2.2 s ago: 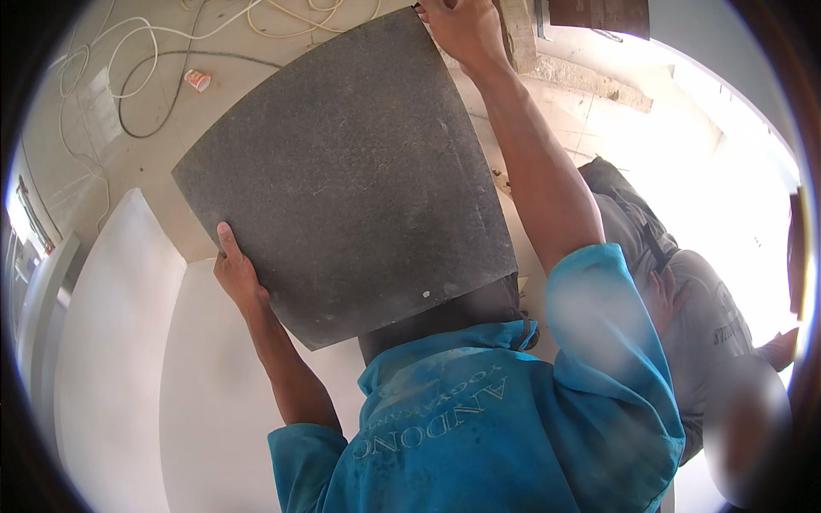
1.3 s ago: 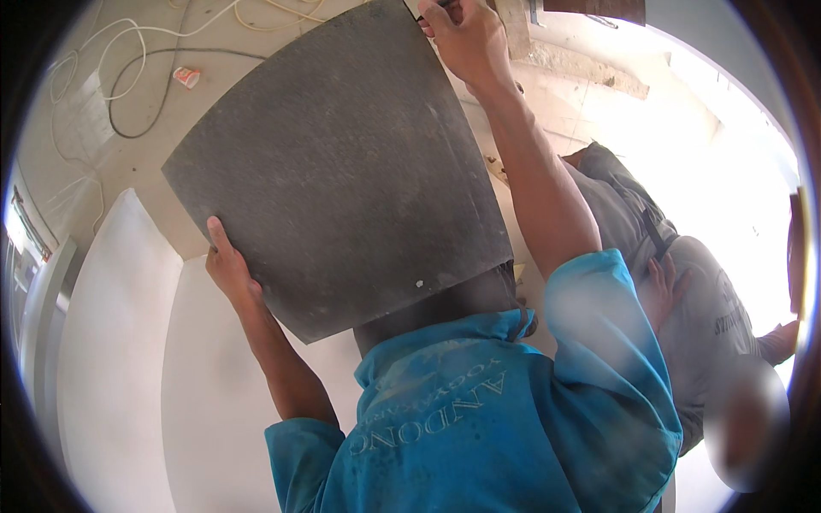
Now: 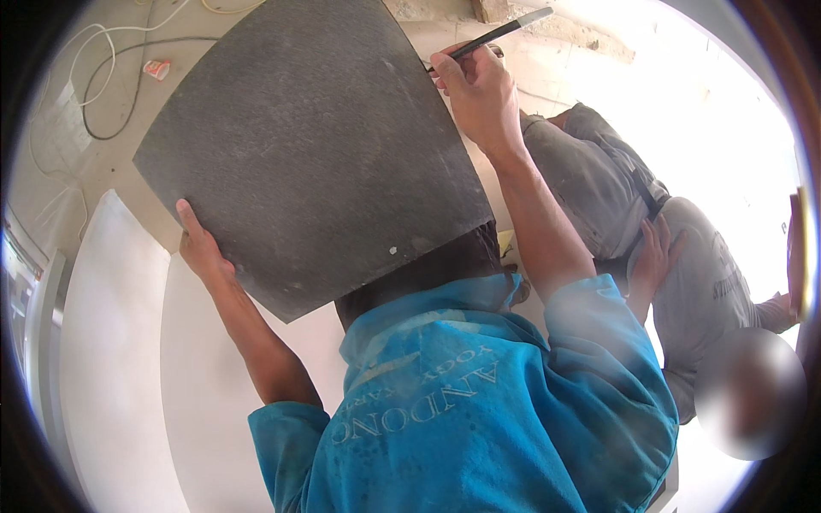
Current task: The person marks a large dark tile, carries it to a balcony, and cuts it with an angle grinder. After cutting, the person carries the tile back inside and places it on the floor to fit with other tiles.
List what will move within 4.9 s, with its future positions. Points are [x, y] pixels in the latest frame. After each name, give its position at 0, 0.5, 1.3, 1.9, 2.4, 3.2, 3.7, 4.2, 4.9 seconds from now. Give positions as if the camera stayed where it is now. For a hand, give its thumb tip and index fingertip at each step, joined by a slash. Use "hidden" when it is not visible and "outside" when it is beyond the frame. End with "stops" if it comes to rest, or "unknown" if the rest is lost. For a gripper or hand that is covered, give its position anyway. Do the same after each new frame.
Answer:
large dark gray tile: [318, 151] [317, 152] [317, 157] [318, 160] [318, 161] [325, 152] [325, 144] [313, 130] [271, 141]
black marker pen: [485, 40] [497, 78] [519, 145] [525, 177] [534, 196] [523, 55] outside outside [201, 92]
white marker cap: [535, 15] [548, 59] [568, 131] [571, 166] [577, 184] [567, 36] outside outside [170, 188]
left hand: [180, 201]/[197, 219] [181, 200]/[193, 220] [183, 200]/[192, 221] [183, 199]/[191, 218] [184, 196]/[191, 216] [201, 195]/[222, 215] [208, 198]/[230, 214] [191, 174]/[209, 195] [168, 191]/[175, 181]
right hand: [441, 58]/[442, 61] [457, 98]/[460, 97] [484, 166]/[485, 163] [495, 195]/[493, 193] [505, 212]/[504, 209] [488, 68]/[485, 68] outside outside [162, 173]/[165, 168]

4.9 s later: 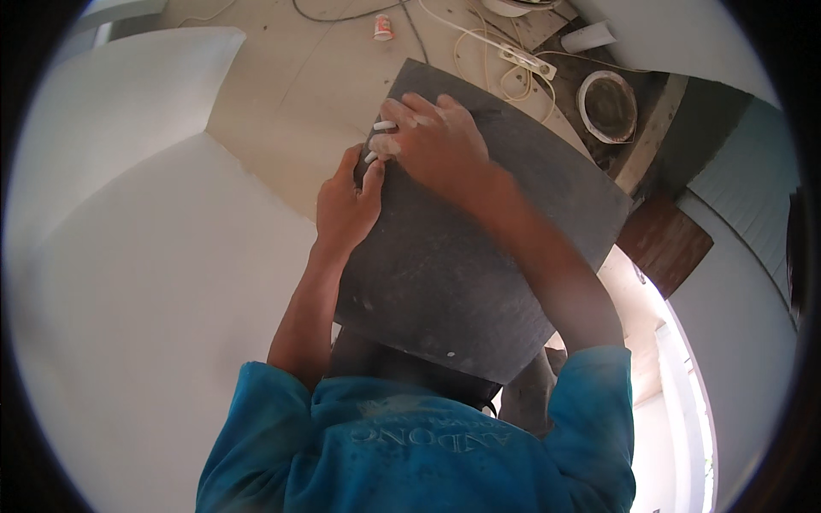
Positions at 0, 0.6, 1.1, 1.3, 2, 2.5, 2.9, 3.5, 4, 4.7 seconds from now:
large dark gray tile: [468, 237] [464, 230] [459, 227] [460, 229] [459, 234] [465, 237] [455, 242] [481, 248] [517, 289] [592, 417]
black marker pen: [436, 119] [471, 44] [397, 81] [393, 91] [387, 99] [539, 22] [521, 44] [500, 71] hidden hidden
white marker cap: [373, 156] [376, 139] [366, 144] [365, 143] [363, 146] [506, 12] hidden hidden hidden hidden
left hand: [372, 157]/[368, 149] [370, 150]/[371, 144] [361, 154]/[367, 153] [362, 155]/[367, 153] [361, 159]/[367, 156] [355, 167]/[356, 175] [351, 171]/[354, 184] [365, 165]/[359, 169] [408, 158]/[411, 129] [628, 352]/[636, 336]
right hand: [394, 147]/[395, 145] outside [400, 35]/[417, 28] [392, 53]/[406, 37] [380, 84]/[396, 59] [575, 28]/[579, 32] [586, 55]/[592, 63] [544, 331]/[536, 305] [514, 409]/[526, 389] [539, 472]/[548, 467]

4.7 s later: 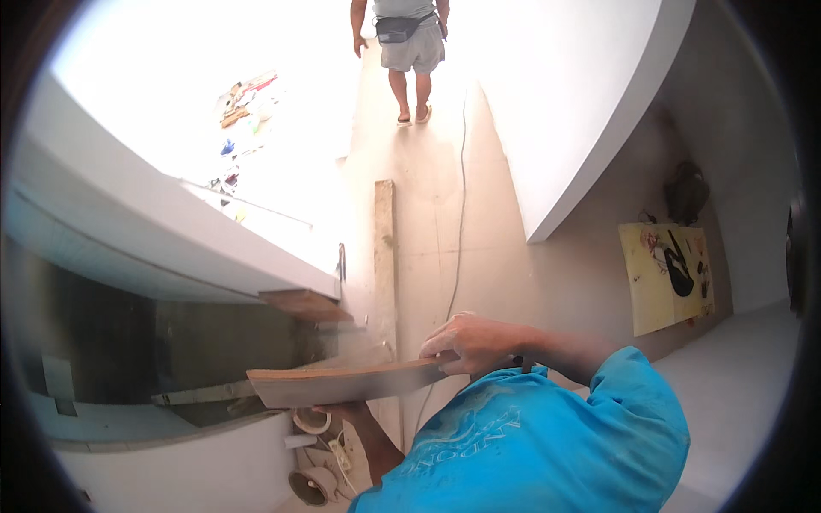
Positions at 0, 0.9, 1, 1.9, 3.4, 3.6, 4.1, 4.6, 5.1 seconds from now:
large dark gray tile: [353, 382] [372, 96] [373, 85] [387, 9] outside outside outside outside outside
left hand: [312, 410]/[312, 378] [336, 122]/[348, 118] [341, 110]/[351, 107] [367, 27]/[370, 26] outside outside outside outside outside
right hand: [447, 367]/[430, 361] [418, 64]/[412, 62] [417, 54]/[411, 53] outside outside outside outside stops

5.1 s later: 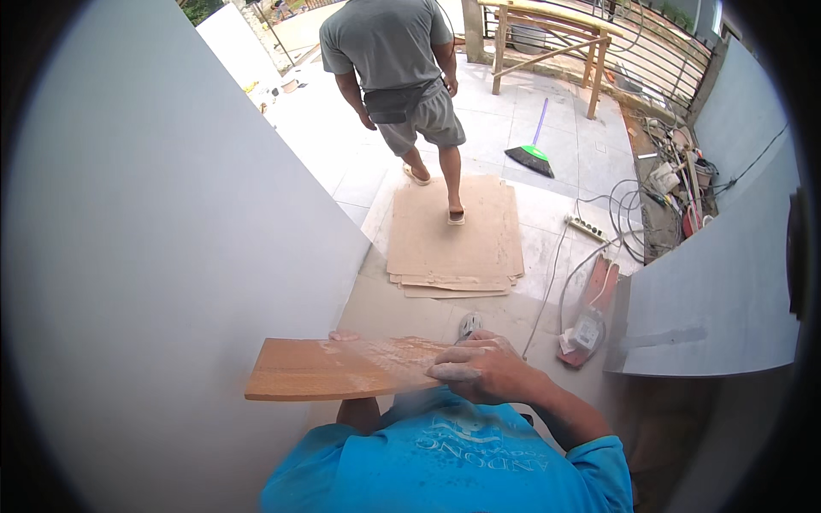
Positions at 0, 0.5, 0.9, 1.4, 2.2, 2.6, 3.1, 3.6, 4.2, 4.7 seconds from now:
large dark gray tile: [359, 367] [427, 211] [460, 141] [478, 77] [533, 60] [549, 51] [552, 45] [578, 48] [639, 79] [628, 102]
left hand: [330, 342]/[338, 341] [383, 236]/[392, 227] [421, 175]/[426, 171] [447, 99]/[452, 96] [506, 71]/[510, 70] [529, 63]/[534, 62] [535, 59]/[538, 57] [558, 56]/[561, 56] [616, 68]/[613, 77] [608, 98]/[606, 100]
right hand: [450, 386]/[435, 376] [516, 185]/[506, 174] [537, 105]/[524, 102] [531, 59]/[523, 53] [570, 50]/[565, 43] [582, 43]/[578, 39] [584, 37]/[579, 33] [608, 51]/[606, 45] [653, 83]/[655, 87] [643, 106]/[644, 112]

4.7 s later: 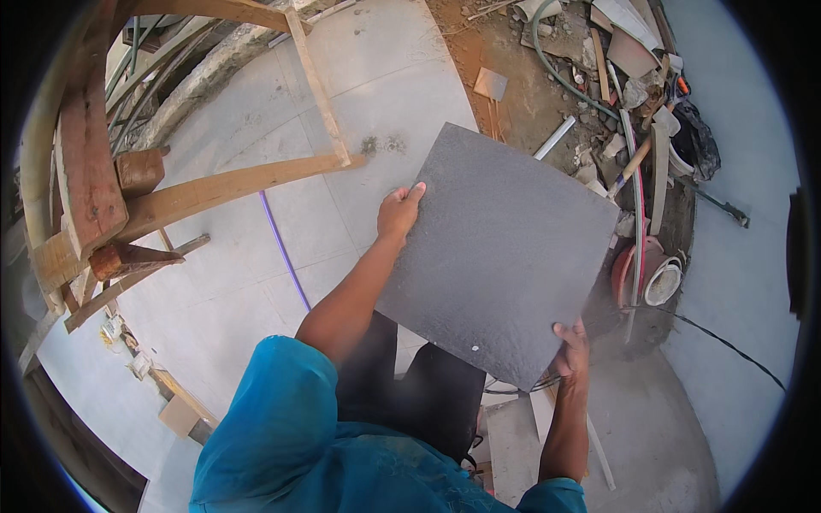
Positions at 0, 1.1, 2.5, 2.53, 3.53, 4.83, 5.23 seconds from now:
large dark gray tile: [500, 254] [435, 125] [438, 134] stops
teal angle grinder with yellow disc: [567, 257] [567, 257] [567, 257] [567, 257] [568, 257] [532, 174] [555, 173]
left hand: [417, 183]/[412, 203] [387, 129]/[376, 140] [395, 146]/[373, 148] [394, 147]/[372, 148] [429, 143]/[420, 134] [526, 203]/[516, 177] [527, 198]/[517, 180]
right hand: [555, 325]/[561, 299] [495, 132]/[494, 120] [482, 141]/[483, 131] [482, 141]/[484, 131] [554, 248]/[556, 260] [514, 202]/[520, 194] [545, 174]/[540, 163]

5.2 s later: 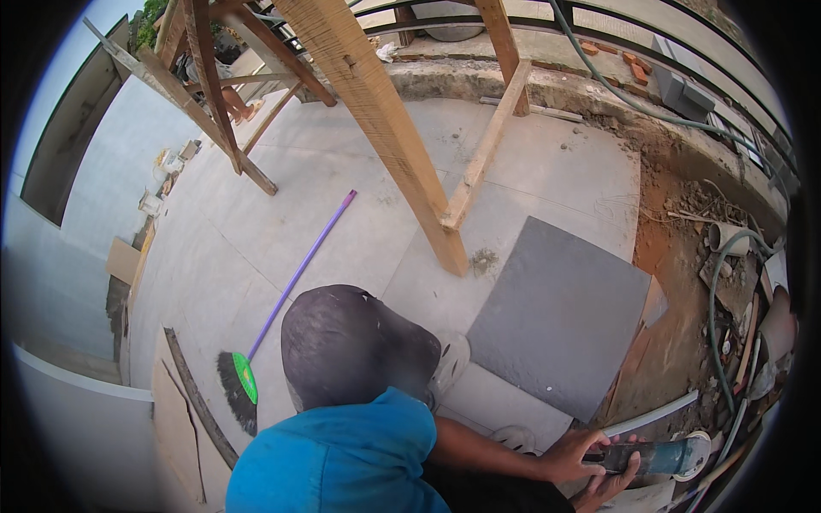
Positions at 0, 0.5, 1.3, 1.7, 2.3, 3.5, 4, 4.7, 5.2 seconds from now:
teal angle grinder with yellow disc: [654, 458] [653, 449] [670, 414] [680, 363] [661, 302] [653, 302] stops
left hand: [598, 471]/[606, 441] [599, 454]/[593, 439] [612, 424]/[599, 413] [643, 356]/[625, 326] [644, 299]/[635, 296] [647, 287]/[638, 286] stops
right hand: [639, 454]/[640, 437] [635, 437]/[636, 430] [638, 401]/[639, 398] [623, 369]/[643, 363] [608, 322]/[634, 316] [611, 312]/[632, 312] [611, 308]/[616, 320] [611, 312]/[627, 312] [613, 313]/[632, 313]

